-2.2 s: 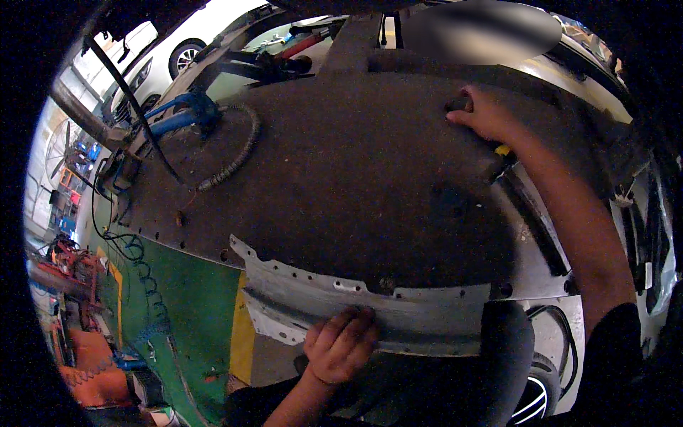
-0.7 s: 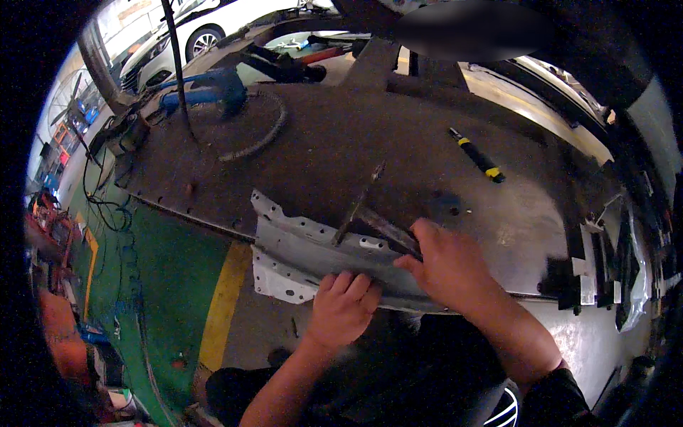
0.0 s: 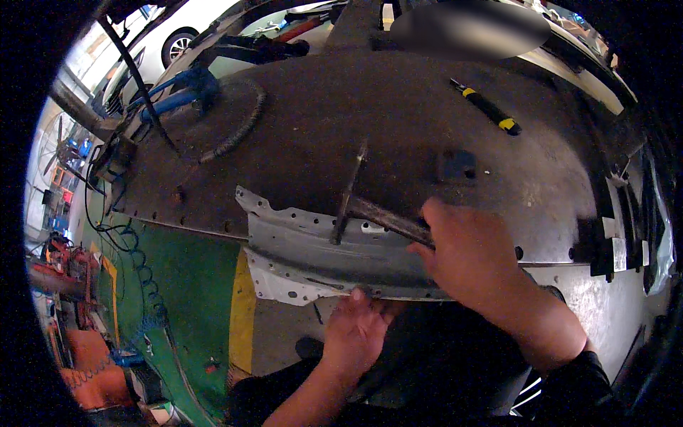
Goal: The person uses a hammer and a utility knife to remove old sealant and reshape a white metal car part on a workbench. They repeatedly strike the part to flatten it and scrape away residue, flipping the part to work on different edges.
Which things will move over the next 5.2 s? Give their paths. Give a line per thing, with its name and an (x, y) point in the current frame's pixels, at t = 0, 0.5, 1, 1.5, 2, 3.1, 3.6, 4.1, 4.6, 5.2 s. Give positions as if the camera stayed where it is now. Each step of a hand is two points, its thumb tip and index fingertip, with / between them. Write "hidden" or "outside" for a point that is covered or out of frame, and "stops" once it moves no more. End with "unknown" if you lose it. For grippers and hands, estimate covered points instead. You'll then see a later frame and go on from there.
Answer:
white and grey metal car panel: (352, 256) (352, 252) (348, 250) (349, 249) (350, 247) (357, 253) (361, 257) (359, 256) (363, 254) (371, 252)
body hammer: (382, 218) (400, 202) (444, 243) (425, 228) (441, 216) (398, 233) (403, 247) (411, 237) (421, 240) (422, 236)
left hand: (370, 292)/(378, 282) (364, 279)/(369, 267) (374, 277)/(386, 275) (372, 276)/(385, 274) (372, 274)/(385, 277) (367, 277)/(376, 274) (370, 278)/(377, 272) (366, 277)/(375, 271) (371, 276)/(377, 269) (379, 275)/(385, 269)
right hand: (421, 249)/(435, 226) (416, 243)/(438, 212) (471, 281)/(442, 237) (475, 273)/(418, 239) (465, 269)/(420, 228) (472, 277)/(417, 240) (473, 282)/(421, 247) (477, 278)/(428, 241) (477, 279)/(440, 239) (485, 279)/(438, 244)

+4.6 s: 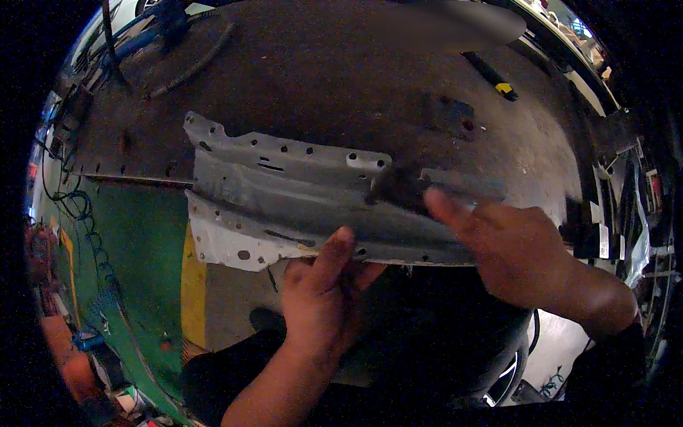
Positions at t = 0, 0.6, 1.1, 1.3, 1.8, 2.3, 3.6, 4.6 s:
body hammer: (406, 192) (408, 190) (409, 180) (394, 168) (360, 182) (393, 185) (403, 188) (395, 186)
right hand: (475, 242)/(438, 187) (481, 243)/(432, 195) (468, 236)/(427, 178) (463, 234)/(418, 177) (453, 237)/(397, 178) (463, 232)/(424, 177) (469, 244)/(437, 187) (470, 248)/(428, 186)

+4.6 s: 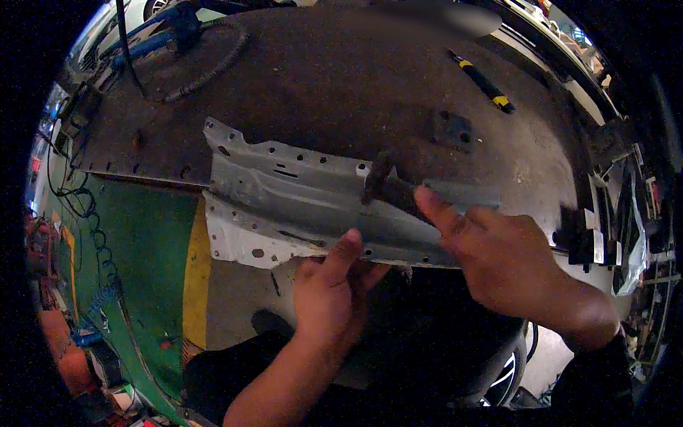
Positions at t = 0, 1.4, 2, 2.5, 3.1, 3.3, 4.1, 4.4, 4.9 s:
white and grey metal car panel: (344, 209) (134, 276) (266, 239) (388, 177) (405, 191) (413, 176) (456, 158) (419, 166) (406, 182)
body hammer: (399, 193) (512, 160) (524, 169) stops
left hand: (355, 233)/(361, 231) (172, 279)/(225, 263) (320, 269)/(363, 258) (268, 207)/(281, 194) (391, 260)/(329, 174) (395, 275)/(333, 188) (394, 310)/(349, 210) (392, 288)/(334, 198) (445, 340)/(403, 224)
right hand: (466, 252)/(429, 195) (522, 186)/(527, 167) (330, 230)/(315, 245) (423, 211)/(399, 198) (447, 216)/(412, 214) (451, 196)/(416, 203) (501, 160)/(455, 148) (442, 215)/(417, 196) (437, 217)/(407, 211)

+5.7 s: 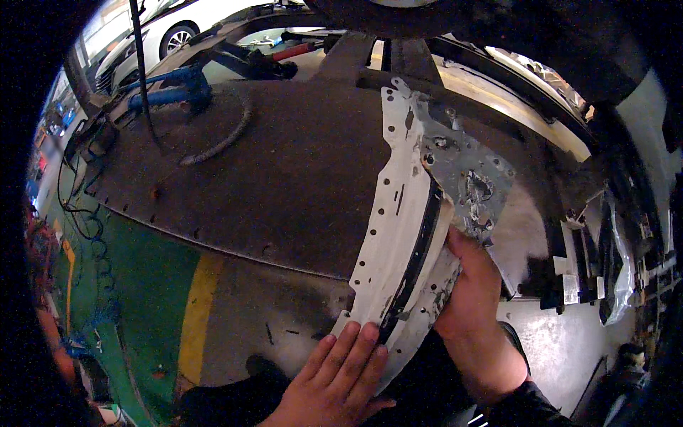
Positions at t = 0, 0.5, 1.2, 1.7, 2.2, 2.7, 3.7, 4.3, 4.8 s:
white and grey metal car panel: (418, 226) (308, 300) (293, 284) (285, 285) (300, 253) (293, 250) (293, 248) (289, 252) (295, 249)
body hammer: (506, 275) (506, 275) (506, 275) (457, 224) (475, 221) (352, 258) (322, 271) (350, 252) (331, 261)
left hand: (390, 405)/(380, 347) (327, 361)/(275, 286) (301, 338)/(271, 277) (289, 298)/(275, 279) (301, 263)/(288, 256) (299, 266)/(290, 262) (303, 267)/(299, 265) stops
right hand: (453, 232)/(423, 217) (325, 312)/(312, 305) (370, 268)/(371, 258) (474, 242)/(484, 226) (491, 247)/(500, 238) (411, 302)/(388, 246) (391, 308)/(349, 262) (390, 306)/(346, 255) (399, 307)/(367, 259)

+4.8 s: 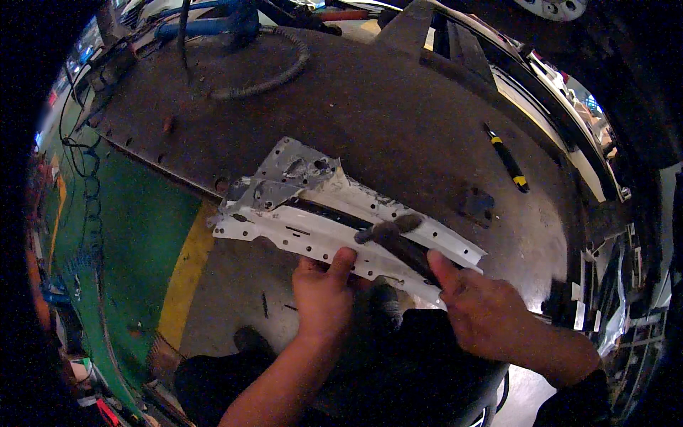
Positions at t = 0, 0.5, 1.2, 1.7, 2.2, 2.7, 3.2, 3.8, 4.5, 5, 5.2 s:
white and grey metal car panel: (341, 224) (340, 225) (266, 253) (393, 248) (432, 236) (409, 258) (312, 201) (262, 197) (390, 267) (395, 259) (395, 257)
body hammer: (403, 249) (453, 223) (466, 230) (429, 393) (470, 342) (445, 374) (521, 210) (444, 215) (534, 201) (540, 219) (594, 246)
dark square metal block: (477, 205) (477, 205) (477, 205) (477, 205) (477, 205) (477, 205) (477, 205) (417, 210) (420, 230) stops
left hand: (353, 245)/(343, 241) (348, 244)/(340, 241) (295, 284)/(289, 265) (359, 309)/(376, 270) (401, 327)/(393, 305) (367, 292)/(356, 272) (231, 245)/(230, 234) (194, 243)/(198, 228) (383, 295)/(375, 278) (388, 273)/(374, 264) (389, 272)/(376, 264)
right hand: (456, 307)/(438, 252) (474, 277)/(472, 226) (441, 281)/(437, 252) (405, 335)/(406, 303) (486, 275)/(470, 281) (466, 329)/(454, 314) (493, 247)/(514, 226) (432, 250)/(460, 218) (520, 231)/(523, 222) (528, 253)/(536, 243) (575, 282)/(584, 259)

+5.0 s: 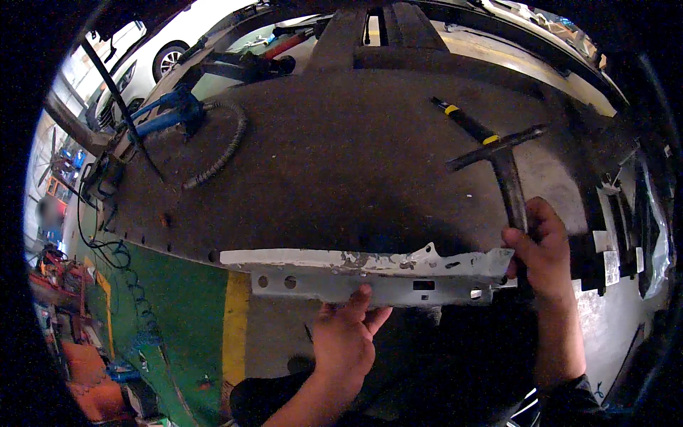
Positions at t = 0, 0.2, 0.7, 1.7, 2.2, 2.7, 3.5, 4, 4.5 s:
white and grey metal car panel: (368, 274) (367, 273) (370, 260) (355, 254) stops
body hammer: (509, 187) (586, 198) (481, 360) (419, 284) (418, 287) (441, 303) (426, 286) (419, 286) (426, 292)
left hand: (362, 291)/(353, 283) (361, 290)/(353, 283) (355, 283)/(367, 290) stops
right hand: (510, 228)/(520, 212) (570, 254)/(583, 214) (451, 407)/(439, 374) (430, 327)/(432, 286) (430, 328)/(429, 289) (426, 331)/(431, 290) (430, 327)/(430, 286) (433, 330)/(432, 292) (434, 330)/(434, 292)

